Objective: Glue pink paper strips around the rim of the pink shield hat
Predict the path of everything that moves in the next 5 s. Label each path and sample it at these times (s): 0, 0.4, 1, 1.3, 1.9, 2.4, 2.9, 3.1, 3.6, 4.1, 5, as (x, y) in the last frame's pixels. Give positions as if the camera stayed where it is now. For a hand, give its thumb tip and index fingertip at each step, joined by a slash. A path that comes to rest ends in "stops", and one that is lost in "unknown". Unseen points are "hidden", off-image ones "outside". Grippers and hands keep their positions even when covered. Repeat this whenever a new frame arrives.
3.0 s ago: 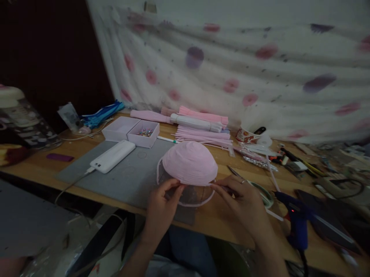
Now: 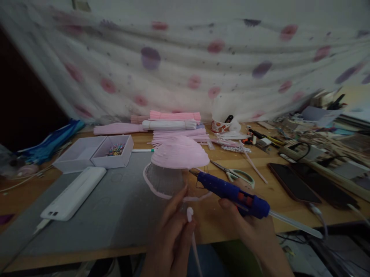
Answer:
thin pink strip: (195, 248) (195, 250) (191, 249) (190, 252) (187, 253) (186, 251) (188, 232) (202, 211) (203, 185) (199, 179) (199, 175)
blue hot glue gun: (238, 197) (240, 200) (235, 200) (233, 202) (301, 177) (273, 176) (276, 179) stops
left hand: (189, 223)/(199, 207) (189, 223)/(198, 207) (185, 223)/(196, 217) (184, 223)/(194, 214) (177, 224)/(184, 207) (178, 227)/(186, 211) (177, 217)/(187, 211) (176, 214)/(183, 209) (177, 217)/(182, 209) (174, 216)/(181, 208) (173, 212)/(174, 201)
right hand: (219, 193)/(227, 205) (220, 196)/(226, 208) (217, 198)/(225, 209) (216, 200)/(220, 208) (288, 177)/(284, 189) (269, 182)/(278, 192) (187, 240)/(181, 234) (209, 217)/(201, 219) (209, 183)/(209, 193) (204, 178)/(208, 188) (203, 173)/(206, 180)

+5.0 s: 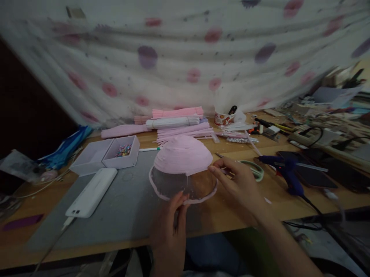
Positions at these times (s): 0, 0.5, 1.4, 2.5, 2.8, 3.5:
left hand: (184, 204)/(183, 194) (177, 191)/(173, 187) (176, 182)/(177, 176) (166, 195)/(169, 193) (169, 192)/(170, 195) (205, 173)/(205, 169)
right hand: (210, 166)/(214, 173) (207, 167)/(209, 174) (204, 166)/(207, 172) (203, 164)/(207, 173) (203, 167)/(205, 177) (206, 175)/(201, 180)

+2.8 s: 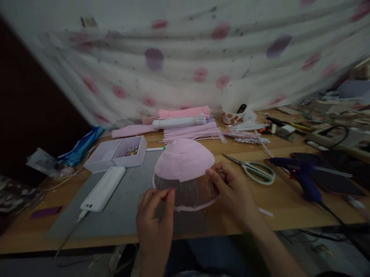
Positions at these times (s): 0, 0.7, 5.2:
pink dome hat on wire frame: (184, 166) (189, 156) hidden
thin pink strip: (205, 174) (213, 176) hidden
left hand: (174, 192)/(175, 195) (210, 174)/(210, 171) unknown
right hand: (207, 169)/(210, 178) (211, 176)/(206, 181) (280, 181)/(277, 182)

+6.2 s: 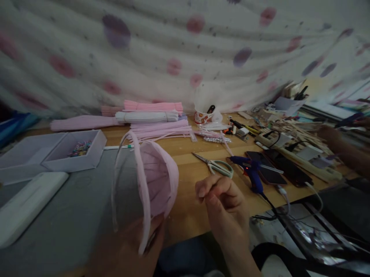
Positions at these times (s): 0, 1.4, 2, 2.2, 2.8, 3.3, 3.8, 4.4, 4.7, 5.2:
pink dome hat on wire frame: (152, 182) (153, 156) (151, 158) (148, 161) (142, 163) (143, 160) (144, 161) (153, 164) stops
thin pink strip: hidden (150, 230) (147, 238) (148, 262) (149, 271) (159, 246) (153, 247) (144, 263) (140, 272) outside
left hand: (162, 226)/(166, 221) (152, 184)/(154, 189) (155, 193)/(158, 189) (172, 204)/(173, 188) (165, 199)/(167, 207) (168, 202)/(171, 203) (159, 202)/(168, 203) (160, 211)/(170, 206) (159, 207)/(168, 205) (159, 206)/(165, 205)
right hand: (210, 194)/(211, 201) (180, 198)/(162, 195) (187, 194)/(179, 190) (184, 200)/(174, 194) (170, 207)/(171, 203) (166, 205)/(168, 203) (165, 204)/(169, 203) (164, 202)/(174, 206) (165, 200)/(175, 203) (165, 211)/(175, 203)

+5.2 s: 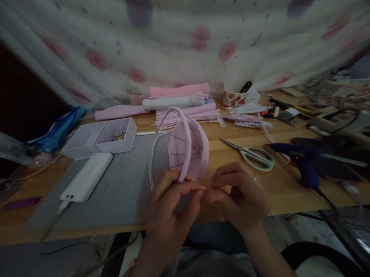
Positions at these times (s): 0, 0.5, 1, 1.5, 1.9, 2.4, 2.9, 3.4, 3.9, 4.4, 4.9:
pink dome hat on wire frame: (185, 148) (186, 151) (173, 146) (167, 146) (170, 139) (187, 149) (191, 153) (191, 157) (197, 156) (203, 155) (201, 154)
thin pink strip: (178, 254) (178, 228) (178, 207) (188, 198) (196, 170) (205, 176) (210, 198) (208, 197) (214, 185) (223, 185) (225, 184)
blue hot glue gun: (302, 155) (302, 155) (302, 155) (302, 155) (302, 155) (302, 155) (302, 155) (304, 153) (303, 176) (302, 229) (295, 222)
left hand: (195, 189)/(201, 189) (181, 187)/(190, 194) (168, 175)/(178, 165) (148, 165)/(140, 162) (138, 160)/(160, 164) (187, 185)/(191, 181) (209, 187)/(198, 182) (210, 188)/(200, 188) (224, 189)/(217, 194) (238, 198)/(232, 202) (238, 199)/(233, 203)
right hand: (202, 194)/(212, 188) (226, 173)/(207, 175) (212, 183)/(212, 199) (181, 176)/(178, 180) (197, 170)/(192, 175) (213, 182)/(209, 184) (233, 191)/(229, 191) (289, 155)/(301, 164) unknown

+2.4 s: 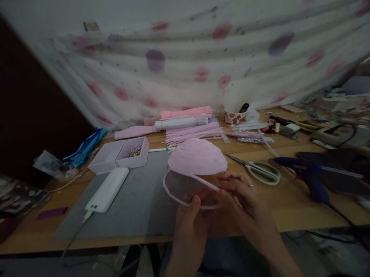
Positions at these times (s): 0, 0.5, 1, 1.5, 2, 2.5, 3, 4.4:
pink dome hat on wire frame: (195, 163) (199, 167) (199, 171) (204, 170) (209, 169) (207, 169) (207, 170) (202, 169)
thin pink strip: (213, 187) (219, 208) (217, 209) (221, 197) (230, 196) (230, 195) (229, 199) (233, 191)
blue hot glue gun: (306, 170) (306, 170) (306, 167) (303, 188) (297, 230) (290, 224) (316, 231) (300, 170)
left hand: (198, 194)/(201, 192) (216, 196)/(206, 193) (218, 200)/(209, 201) (231, 200)/(226, 205) (244, 208)/(239, 212) (244, 209)/(240, 212) (242, 210)/(237, 213) (224, 196)/(227, 204)
right hand: (220, 192)/(216, 194) (239, 202)/(235, 202) (292, 169)/(307, 179) unknown

